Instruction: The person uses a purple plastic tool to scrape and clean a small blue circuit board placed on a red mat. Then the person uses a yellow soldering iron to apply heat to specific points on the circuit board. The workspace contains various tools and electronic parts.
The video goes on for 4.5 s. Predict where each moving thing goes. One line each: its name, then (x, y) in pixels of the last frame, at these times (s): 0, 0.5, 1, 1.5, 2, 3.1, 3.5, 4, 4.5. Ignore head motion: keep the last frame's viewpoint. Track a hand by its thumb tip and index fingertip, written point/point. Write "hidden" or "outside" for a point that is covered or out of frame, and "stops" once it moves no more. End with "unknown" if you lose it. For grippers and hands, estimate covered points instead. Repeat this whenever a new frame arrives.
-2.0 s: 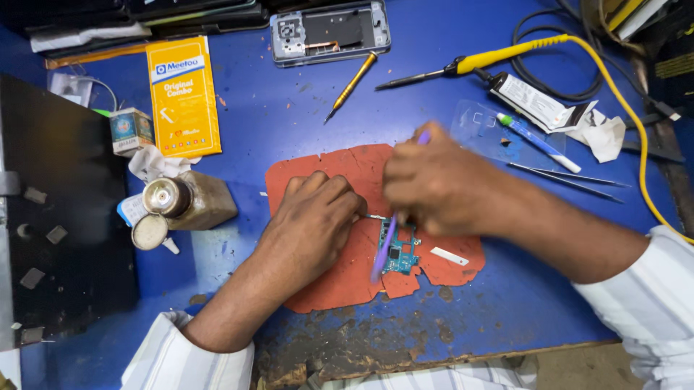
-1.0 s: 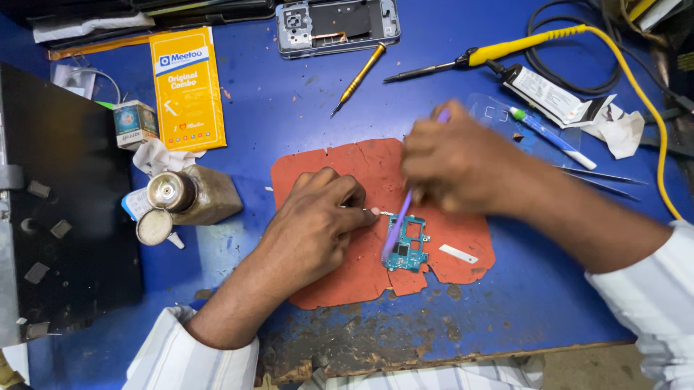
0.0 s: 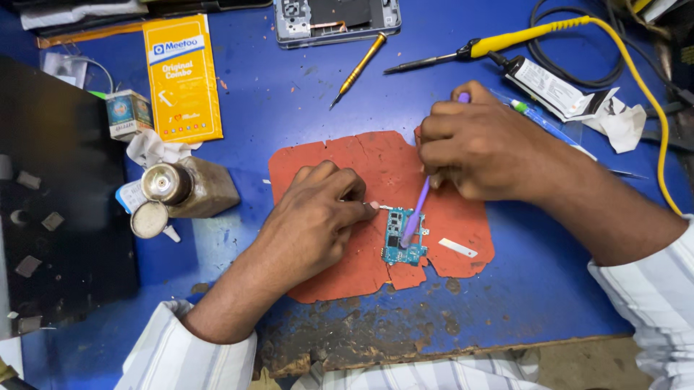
purple plastic toothbrush: (429, 173) (439, 188) (434, 204) (425, 210) (425, 196) (420, 163) (413, 181) (417, 170) (423, 154)
right hand: (439, 193)/(438, 190) (445, 205)/(451, 198) (457, 214)/(451, 200) (446, 205)/(447, 199) (448, 203)/(442, 193) (431, 175)/(434, 175) (426, 175)/(432, 173) (426, 173)/(431, 169) (425, 168)/(430, 167)

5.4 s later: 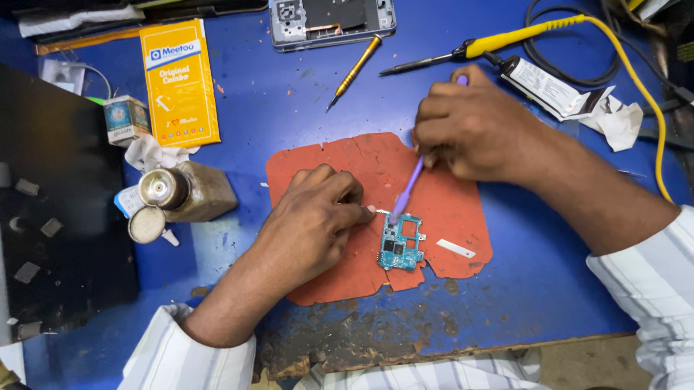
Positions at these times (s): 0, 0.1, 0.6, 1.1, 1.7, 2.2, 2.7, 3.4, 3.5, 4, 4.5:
purple plastic toothbrush: (424, 155) (410, 181) (416, 162) (408, 185) (407, 200) (401, 214) (425, 165) (425, 192) (419, 204) (422, 219) (431, 201)
right hand: (427, 173)/(428, 171) (426, 177)/(427, 174) (419, 175)/(422, 172) (424, 189)/(426, 187) (423, 204)/(420, 199) (417, 204)/(417, 203) (434, 191)/(429, 188) (441, 202)/(434, 193) (445, 211)/(432, 201) (436, 211)/(439, 206) (457, 212)/(446, 201)

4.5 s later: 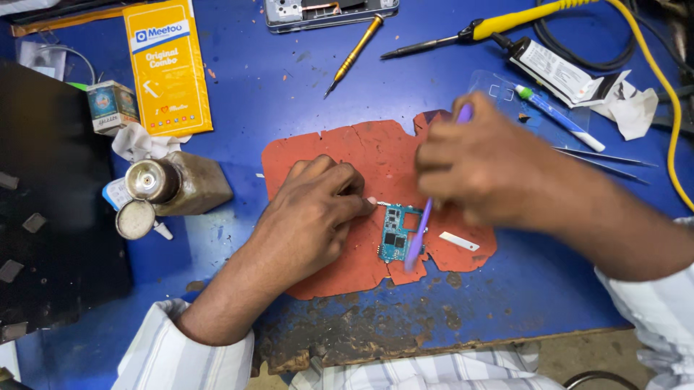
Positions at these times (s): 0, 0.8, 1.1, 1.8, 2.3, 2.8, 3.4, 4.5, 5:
purple plastic toothbrush: (434, 192) (430, 171) (424, 173) (404, 182) (416, 159) (420, 155) (416, 164) (410, 181) (420, 155)
right hand: (460, 202)/(449, 192) (442, 183)/(437, 180) (433, 182)/(434, 180) (420, 171)/(427, 164) (426, 164)/(428, 161) (422, 170)/(424, 163) (425, 175)/(428, 171) (431, 183)/(423, 175) (422, 179)/(420, 178)

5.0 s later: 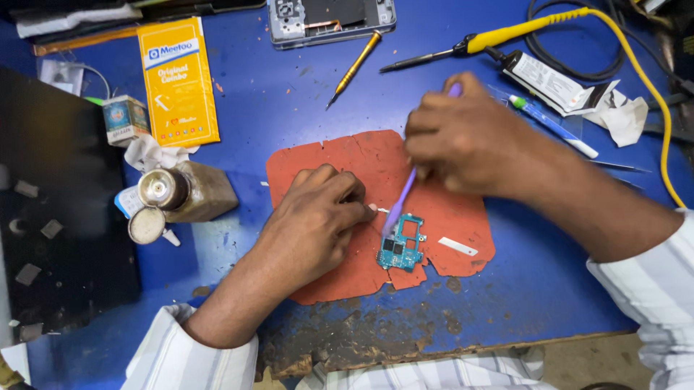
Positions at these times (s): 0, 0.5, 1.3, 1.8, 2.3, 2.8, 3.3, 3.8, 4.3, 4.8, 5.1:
purple plastic toothbrush: (419, 164) (406, 212) (419, 197) (420, 158) (405, 196) (482, 93) (470, 129) (431, 167) (417, 176) (444, 162) (475, 117)
small blue circuit board: (402, 242) (402, 241) (400, 241) (401, 241) (401, 242) (402, 241) (386, 203) stops
left hand: (349, 225)/(369, 217) (349, 225)/(369, 217) (349, 225)/(369, 217) (347, 226)/(368, 218) (347, 225)/(367, 217) (378, 267)/(385, 205) (381, 247)/(360, 182) stops
right hand: (421, 186)/(419, 186) (427, 203)/(423, 200) (441, 200)/(431, 190) (418, 183)/(417, 179) (418, 186)/(420, 180) (495, 90)/(513, 78) (493, 145)/(484, 120) (440, 182)/(434, 170) (432, 187)/(426, 177) (464, 178)/(461, 164) (490, 132)/(489, 107)

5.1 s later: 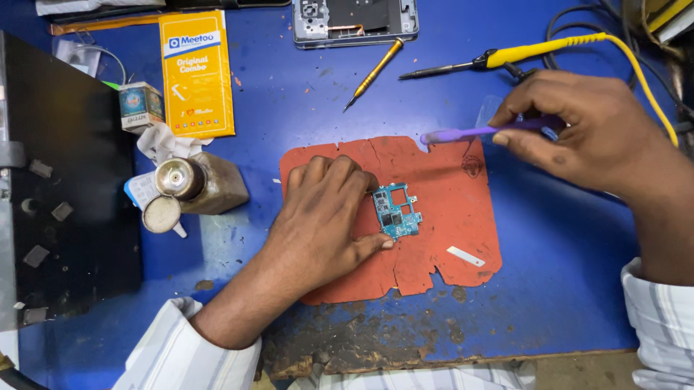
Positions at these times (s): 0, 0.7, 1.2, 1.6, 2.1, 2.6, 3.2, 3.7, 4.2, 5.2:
purple plastic toothbrush: (488, 130) (451, 179) (454, 169) (427, 201) (429, 164) (428, 155) (428, 151) (418, 162) (420, 189) (423, 166)
small blue circuit board: (397, 211) (403, 223) stops
left hand: (385, 251)/(372, 186) (387, 258)/(386, 193) (385, 258)/(386, 194) (385, 259)/(386, 195) (374, 252)/(386, 194) (386, 258)/(388, 192) (387, 258)/(389, 181) (388, 257)/(389, 177) (377, 260)/(387, 191) (355, 230)/(388, 196)
right hand: (502, 146)/(502, 121) (458, 190)/(453, 193) (456, 190)/(453, 190) (452, 196)/(440, 197) (431, 177)/(425, 183) (432, 172)/(425, 175) (430, 168)/(425, 169) (430, 170)/(426, 170) (436, 179)/(433, 184) (428, 186)/(419, 185)

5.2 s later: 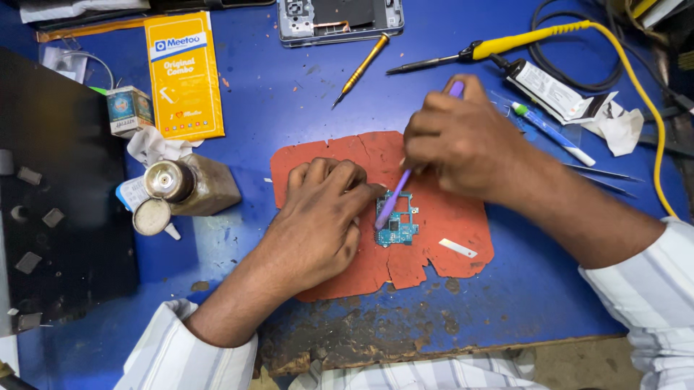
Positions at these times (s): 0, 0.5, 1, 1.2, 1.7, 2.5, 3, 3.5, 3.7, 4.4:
purple plastic toothbrush: (414, 160) (411, 159) (406, 173) (416, 154) (424, 141) (426, 176) (428, 206) (624, 123) (620, 122) (605, 119)
yellow soldering iron: (484, 49) (484, 49) (484, 49) (484, 49) (484, 49) (484, 49) (484, 49) (484, 49) (484, 51) outside
left hand: (349, 226)/(380, 191) (347, 224)/(378, 191) (379, 251)/(378, 186) (381, 250)/(381, 180) (380, 251)/(380, 182) (378, 252)/(381, 192) (376, 249)/(378, 190) (379, 246)/(379, 186) (380, 246)/(379, 186) (384, 238)/(378, 178)
right hand: (421, 180)/(410, 179) (421, 169)/(416, 169) (426, 162)/(418, 167) (425, 162)/(419, 163) (427, 157)/(423, 160) (446, 188)/(431, 185) (451, 196)/(440, 196) (640, 102)/(630, 84) (547, 54)/(549, 28) outside

